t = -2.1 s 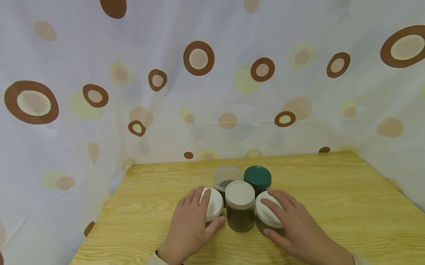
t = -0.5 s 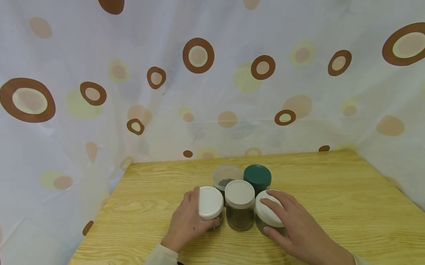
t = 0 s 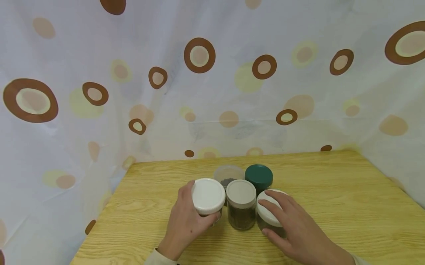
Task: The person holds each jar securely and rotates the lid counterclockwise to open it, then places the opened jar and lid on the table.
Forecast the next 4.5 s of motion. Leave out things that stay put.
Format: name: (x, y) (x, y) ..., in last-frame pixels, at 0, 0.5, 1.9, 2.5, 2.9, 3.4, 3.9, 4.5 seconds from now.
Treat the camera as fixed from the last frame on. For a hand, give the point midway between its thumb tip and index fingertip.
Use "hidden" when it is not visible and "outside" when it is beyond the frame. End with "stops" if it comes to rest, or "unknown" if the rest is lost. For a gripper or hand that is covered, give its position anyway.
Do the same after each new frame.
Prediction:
clear plastic jar of dark beans: (210, 216) (218, 235) (239, 235) (238, 228) (237, 228) (236, 228) (233, 227) (232, 226)
white ribbed screw lid: (208, 195) (221, 209) (252, 216) (255, 212) (255, 212) (254, 213) (252, 213) (250, 212)
left hand: (212, 194) (223, 206) (250, 213) (248, 214) stops
right hand: (261, 211) (260, 214) (250, 216) (254, 211) (252, 207) (252, 210) stops

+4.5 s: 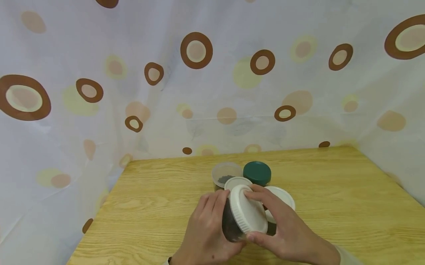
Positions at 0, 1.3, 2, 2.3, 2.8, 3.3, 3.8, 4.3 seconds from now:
right hand: (249, 211) (246, 207) (251, 200) (249, 204) (245, 209) (252, 197) (248, 202) (249, 208)

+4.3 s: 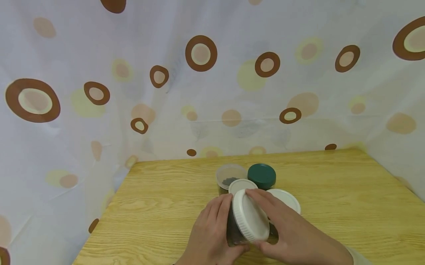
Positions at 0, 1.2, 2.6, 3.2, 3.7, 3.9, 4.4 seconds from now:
right hand: (253, 211) (256, 204) (257, 200) (254, 210) (254, 212) (255, 205) (256, 203)

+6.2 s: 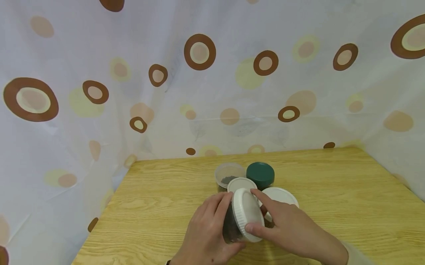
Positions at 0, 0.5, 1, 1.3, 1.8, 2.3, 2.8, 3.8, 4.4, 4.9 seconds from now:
right hand: (251, 203) (249, 213) (252, 205) (256, 199) (249, 209) (250, 211) (254, 196) (248, 211) (253, 195) (249, 203)

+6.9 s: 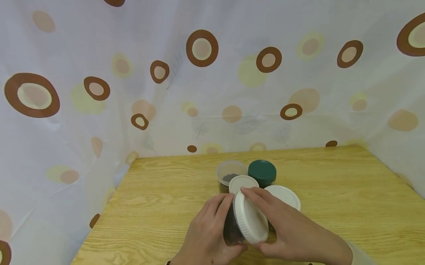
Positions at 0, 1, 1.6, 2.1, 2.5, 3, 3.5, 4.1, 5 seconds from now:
clear plastic jar of dark beans: (231, 227) (231, 216) (202, 192) (173, 182) (169, 187) (165, 188) stops
white ribbed screw lid: (251, 216) (257, 212) (269, 208) (272, 207) (273, 206) (271, 207) (275, 202) (308, 180) (323, 175)
left hand: (244, 215) (237, 207) (205, 184) (179, 177) (172, 183) (167, 187) (166, 187) (177, 183) (188, 185)
right hand: (250, 211) (257, 207) (268, 203) (270, 203) (270, 201) (269, 201) (274, 198) (307, 175) (324, 172)

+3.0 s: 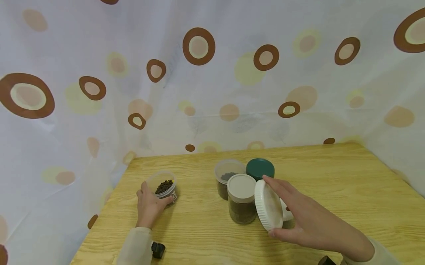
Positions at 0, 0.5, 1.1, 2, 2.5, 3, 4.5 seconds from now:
white ribbed screw lid: (269, 205) (273, 201) (306, 178) (321, 172) (322, 179) (323, 180) (333, 181)
left hand: (165, 186) (164, 187) (175, 183) (186, 185) (187, 186) unknown
right hand: (267, 200) (272, 196) (305, 173) (322, 170) (324, 179) (325, 179) (294, 181)

